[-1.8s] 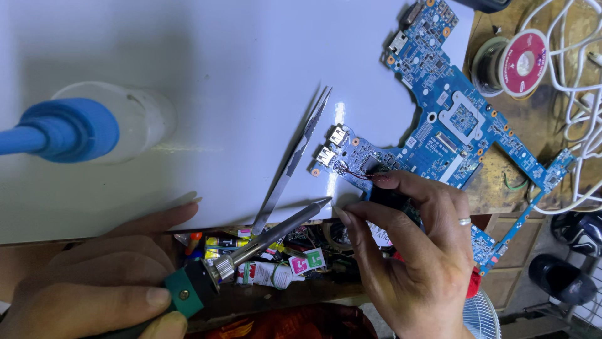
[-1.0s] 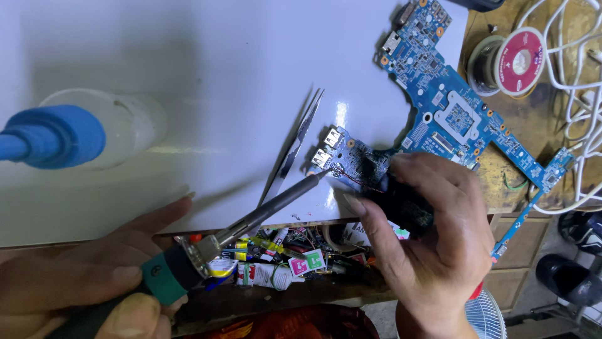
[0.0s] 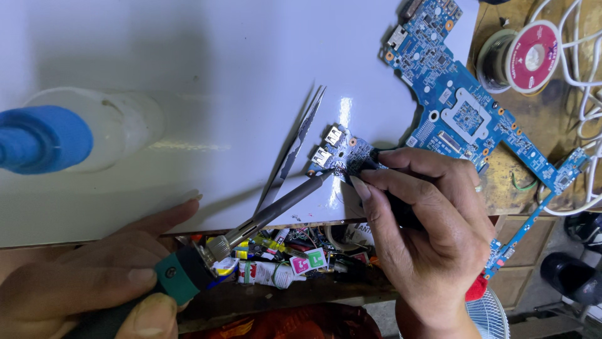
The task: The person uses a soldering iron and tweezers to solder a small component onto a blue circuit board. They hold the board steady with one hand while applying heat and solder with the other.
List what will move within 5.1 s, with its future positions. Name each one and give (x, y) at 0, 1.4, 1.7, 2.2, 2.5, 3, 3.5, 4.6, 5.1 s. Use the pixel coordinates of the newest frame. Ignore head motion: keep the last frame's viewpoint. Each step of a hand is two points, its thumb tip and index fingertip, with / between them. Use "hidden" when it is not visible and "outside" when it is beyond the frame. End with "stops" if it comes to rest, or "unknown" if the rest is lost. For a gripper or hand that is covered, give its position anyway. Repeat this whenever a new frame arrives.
soldering iron with green handle: (217, 249) (225, 267) (226, 269) (226, 265) (224, 266) (224, 266) (224, 264) (219, 257) (220, 261)
small black component with thin wires: (403, 205) (407, 203) (406, 203) (405, 202) (405, 202) (407, 201) (405, 201) (410, 194) (400, 195)
left hand: (165, 282)/(139, 254) (181, 297)/(144, 270) (187, 297)/(146, 269) (180, 293)/(149, 269) (181, 295)/(146, 271) (181, 293)/(146, 270) (182, 291)/(145, 271) (174, 298)/(132, 265) (177, 294)/(140, 264)
right hand: (363, 185)/(377, 167) (354, 226)/(363, 202) (352, 226)/(358, 198) (353, 225)/(356, 198) (353, 225)/(359, 198) (353, 224)/(359, 197) (350, 222)/(358, 196) (361, 187)/(370, 163) (363, 171)/(371, 154)

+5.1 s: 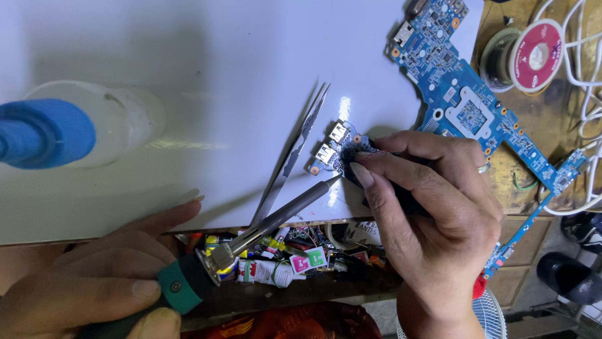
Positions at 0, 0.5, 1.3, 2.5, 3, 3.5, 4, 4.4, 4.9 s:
small black component with thin wires: (403, 193) (401, 189) (402, 189) (424, 200) (415, 205) (406, 203) stops
right hand: (366, 168)/(374, 151) (360, 161)/(370, 143) (359, 162)/(369, 143) (373, 223)/(391, 192) (361, 238)/(372, 204) (345, 238)/(358, 203) stops

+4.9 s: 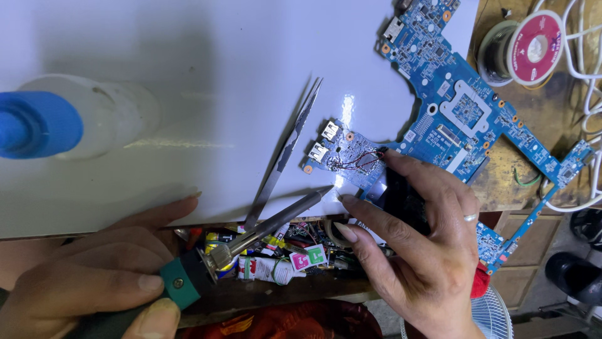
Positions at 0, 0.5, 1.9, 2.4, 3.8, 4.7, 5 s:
left hand: (172, 290)/(137, 265) (171, 291)/(133, 263) (161, 289)/(145, 264) stops
right hand: (346, 235)/(356, 201) (358, 220)/(378, 196) (360, 179)/(370, 163) (358, 178)/(369, 162) (354, 178)/(370, 164) stops

